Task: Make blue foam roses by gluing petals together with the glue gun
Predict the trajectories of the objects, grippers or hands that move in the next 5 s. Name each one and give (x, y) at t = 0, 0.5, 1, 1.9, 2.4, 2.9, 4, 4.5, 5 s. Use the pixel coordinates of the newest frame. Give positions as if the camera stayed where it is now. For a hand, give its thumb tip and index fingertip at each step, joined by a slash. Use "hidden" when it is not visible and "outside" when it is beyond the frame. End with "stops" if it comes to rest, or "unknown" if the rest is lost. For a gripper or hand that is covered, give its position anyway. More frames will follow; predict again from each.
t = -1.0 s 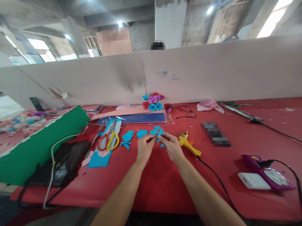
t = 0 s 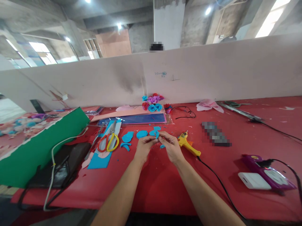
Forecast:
right hand: (159, 137)/(156, 135) (164, 134)/(161, 131) (161, 136)/(159, 133) (157, 138)/(156, 138) (158, 140)/(153, 138) (159, 137)/(154, 138) (158, 138)/(155, 140) (158, 138)/(158, 140) (159, 137)/(156, 138)

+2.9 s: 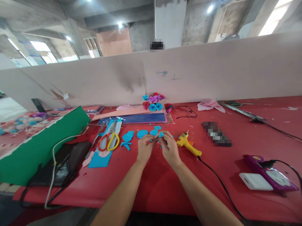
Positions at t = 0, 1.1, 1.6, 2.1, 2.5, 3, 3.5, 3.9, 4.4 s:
blue foam rosebud on stem: (160, 136) (160, 136) (159, 136) (160, 135) (160, 138) (159, 137) (142, 124) (140, 128) (149, 133)
left hand: (157, 139)/(160, 137) (158, 140)/(161, 140) (159, 139)/(161, 140) (158, 139)/(160, 139) (156, 140)/(159, 139) (158, 139)/(160, 140) (145, 131)/(146, 131) (147, 134)/(146, 134) (155, 138)/(155, 133)
right hand: (160, 137)/(154, 137) (159, 137)/(155, 139) (159, 137)/(158, 140) (160, 137)/(157, 138) (158, 138)/(157, 140) (158, 138)/(155, 139) (171, 133)/(167, 131) (160, 143)/(159, 142) (164, 141)/(157, 137)

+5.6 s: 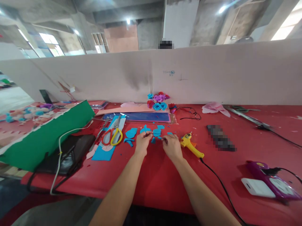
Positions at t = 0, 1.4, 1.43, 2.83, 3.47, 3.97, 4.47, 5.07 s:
blue foam rosebud on stem: (145, 128) hidden hidden (148, 129) (148, 129) (133, 129) (149, 129) (149, 126)
blue foam petal: (160, 138) (161, 134) (161, 134) (165, 132) (157, 137) (154, 141) (162, 138) (168, 147)
right hand: (164, 139)/(161, 140) (164, 135)/(164, 135) (164, 135)/(164, 135) (169, 134)/(168, 134) (159, 139)/(157, 138) (158, 144)/(153, 141) (159, 139)/(159, 136) (190, 150)/(190, 144)

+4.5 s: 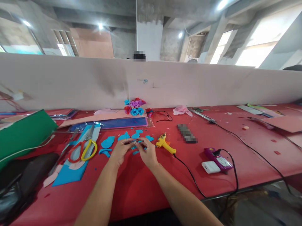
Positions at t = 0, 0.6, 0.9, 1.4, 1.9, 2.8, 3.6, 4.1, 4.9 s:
yellow glue gun: (165, 144) (163, 143) (166, 143) (163, 161) (156, 163) (156, 161) (160, 159) (161, 143) (166, 143)
blue foam rosebud on stem: (126, 135) (126, 132) (137, 152) (140, 161) (141, 162) (141, 162) (141, 161) (134, 138) (135, 135)
blue foam petal: (139, 142) (146, 149) (150, 153) (156, 160) (149, 164) (150, 161) (154, 159) (150, 149) (145, 134)
left hand: (138, 143)/(137, 142) (133, 141)/(134, 140) (139, 149)/(138, 147) (143, 158)/(143, 157) (142, 159)/(143, 157) (143, 159)/(142, 157) (142, 159)/(142, 156) (139, 146)/(135, 137) (134, 137)/(137, 138)
right hand: (137, 143)/(136, 141) (166, 149)/(165, 143) (170, 147)/(169, 142) (158, 166)/(161, 174) (151, 169)/(159, 179) (152, 167)/(163, 179) (156, 163)/(166, 174) (162, 145)/(161, 140) (149, 133)/(147, 133)

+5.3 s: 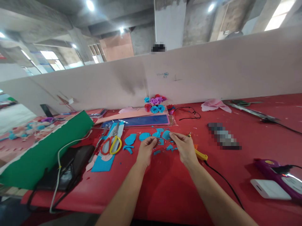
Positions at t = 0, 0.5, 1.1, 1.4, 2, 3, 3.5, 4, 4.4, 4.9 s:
blue foam rosebud on stem: (157, 136) (162, 137) (162, 137) (162, 137) (162, 138) (164, 137) (163, 139) stops
left hand: (158, 139)/(159, 141) (161, 141)/(162, 142) (160, 141)/(161, 142) (161, 141)/(162, 142) stops
right hand: (170, 133)/(168, 133) (168, 135)/(165, 134) (168, 135)/(165, 134) (167, 136)/(164, 135) (166, 137)/(163, 136) stops

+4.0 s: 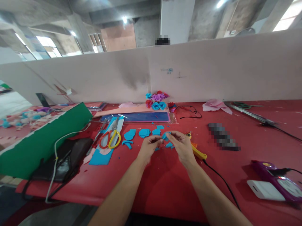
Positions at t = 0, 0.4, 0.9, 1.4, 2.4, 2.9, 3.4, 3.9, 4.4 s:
right hand: (167, 134)/(166, 133) (166, 135)/(165, 134) (166, 135)/(165, 134) (169, 134)/(166, 133) (166, 137)/(164, 139) (165, 137)/(164, 140) (166, 137)/(163, 138) (165, 138)/(162, 136) (164, 139)/(161, 137)

